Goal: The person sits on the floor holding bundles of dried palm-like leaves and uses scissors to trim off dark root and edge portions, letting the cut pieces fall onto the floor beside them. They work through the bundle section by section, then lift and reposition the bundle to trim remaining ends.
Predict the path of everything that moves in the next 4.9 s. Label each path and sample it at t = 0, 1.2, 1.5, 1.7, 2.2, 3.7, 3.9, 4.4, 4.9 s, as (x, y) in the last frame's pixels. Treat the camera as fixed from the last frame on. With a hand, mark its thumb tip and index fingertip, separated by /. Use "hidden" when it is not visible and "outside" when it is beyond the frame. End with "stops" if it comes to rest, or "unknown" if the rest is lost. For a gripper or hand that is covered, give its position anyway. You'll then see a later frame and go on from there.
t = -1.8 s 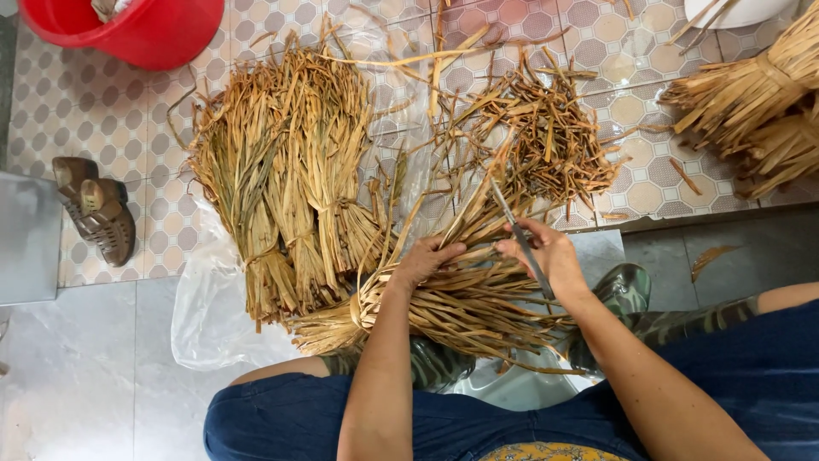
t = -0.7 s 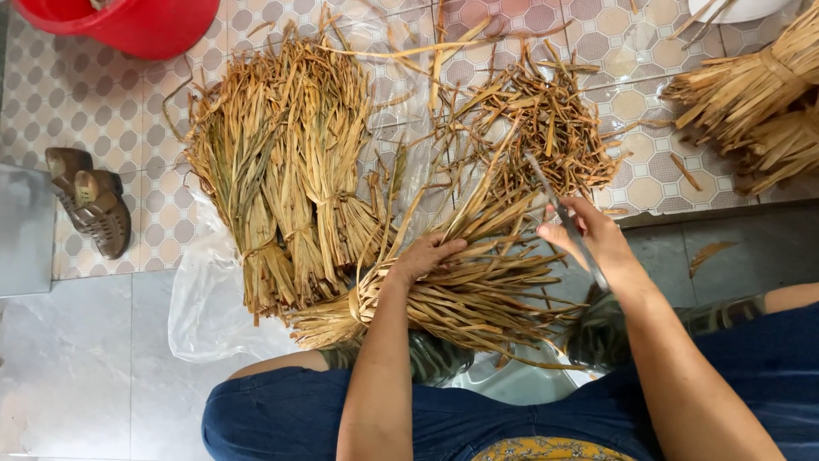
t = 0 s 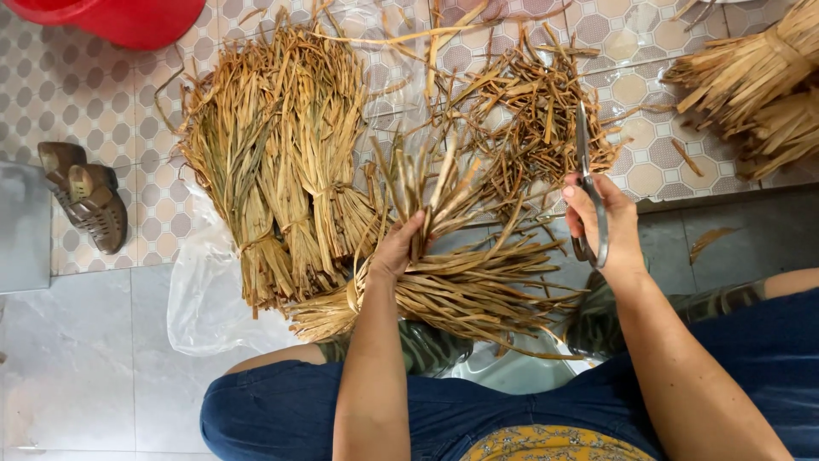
metal scissors with dark handles: (586, 187) (477, 290) (477, 289) (477, 286) hidden (492, 231) (496, 229) (492, 230) (503, 227)
left hand: (422, 213)/(431, 215) (431, 245)/(415, 222) (425, 230)/(415, 218) (422, 227)/(405, 205) (453, 250)/(446, 221) (438, 211)/(438, 209) (441, 213)/(435, 209) stops
right hand: (560, 194)/(564, 184) (472, 297)/(478, 292) (474, 297)/(477, 291) (475, 297)/(475, 286) (496, 234)/(500, 225) (485, 258)/(499, 218) (488, 255)/(502, 217) (486, 259)/(499, 219) (494, 247)/(504, 217)

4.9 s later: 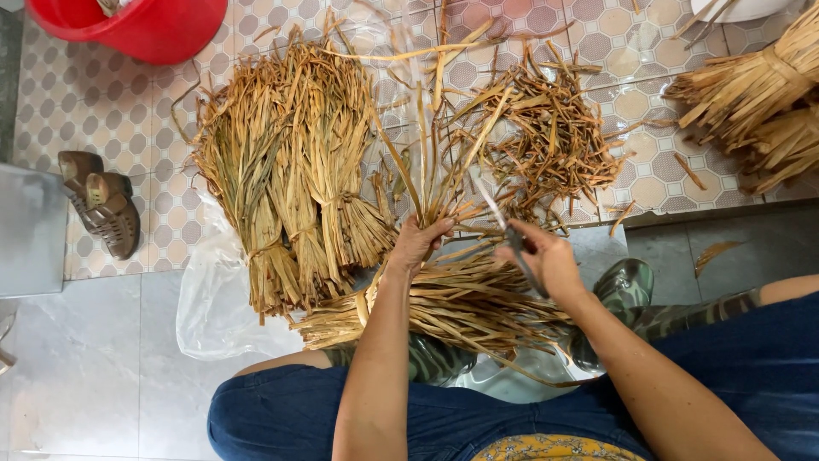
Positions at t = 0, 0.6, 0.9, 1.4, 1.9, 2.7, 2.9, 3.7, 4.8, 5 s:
metal scissors with dark handles: (509, 233) (512, 245) (527, 232) (523, 267) (526, 252) (604, 203) (577, 215) (552, 233) (561, 244) (565, 248)
tied bundle of dried leaves: (429, 302) (430, 302) (429, 304) (431, 301) (428, 303) (437, 303) (437, 304) (434, 294) (401, 161) (431, 166)
left hand: (451, 220)/(444, 216) (442, 222)/(442, 220) (459, 234)/(458, 214) (451, 209)/(450, 186) (452, 212)/(453, 187) (470, 231)/(481, 225) (474, 240)/(487, 237) (496, 259)/(475, 210) (385, 187)/(334, 148) (409, 186)/(348, 160)
right hand: (500, 253)/(510, 224) (497, 258)/(496, 255) (508, 247)/(507, 244) (499, 277)/(502, 266) (503, 259)/(499, 253) (570, 209)/(568, 199) (555, 216)/(549, 203) (545, 226)/(559, 213) (519, 235)/(504, 241) (496, 193)/(468, 183)

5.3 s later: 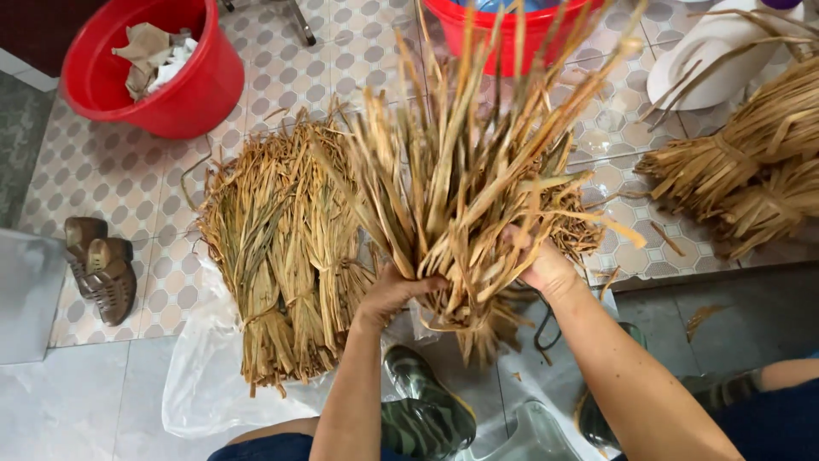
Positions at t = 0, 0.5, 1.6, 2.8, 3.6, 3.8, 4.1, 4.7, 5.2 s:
metal scissors with dark handles: (548, 328) (548, 328) (600, 275) (767, 357) hidden hidden hidden (740, 340) (773, 422)
tied bundle of dried leaves: (463, 230) (452, 242) (433, 236) (406, 246) (410, 244) (413, 244) (415, 243) (423, 246) (401, 232)
left hand: (443, 283)/(418, 248) (427, 288)/(418, 258) (421, 281)/(410, 253) (395, 295)/(385, 266) (401, 293)/(386, 261) (404, 296)/(387, 259) (408, 298)/(392, 258) (416, 302)/(398, 253) (391, 232)/(373, 219)
right hand: (510, 230)/(500, 215) (542, 266)/(535, 239) (586, 294)/(596, 296) (698, 322)/(683, 311) (602, 300)/(615, 225) (609, 274)/(619, 222) (632, 282)/(642, 220) (669, 229)/(658, 196) (649, 239)/(637, 228)

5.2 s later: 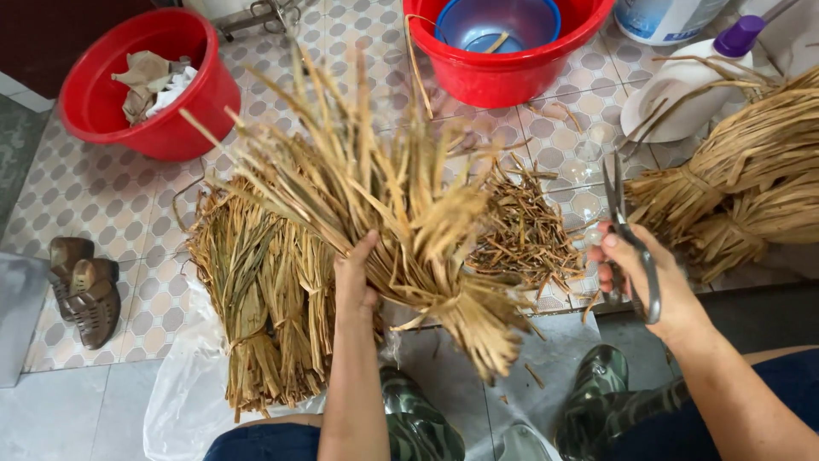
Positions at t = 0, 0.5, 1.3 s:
metal scissors with dark handles: (623, 233) (569, 315) (568, 218)
tied bundle of dried leaves: (390, 237) (385, 250) (393, 269)
left hand: (382, 235)/(365, 225) (348, 257)/(373, 242) (363, 268)/(370, 248)
right hand: (607, 240)/(598, 234) (550, 328)/(541, 304) (569, 214)/(546, 208)

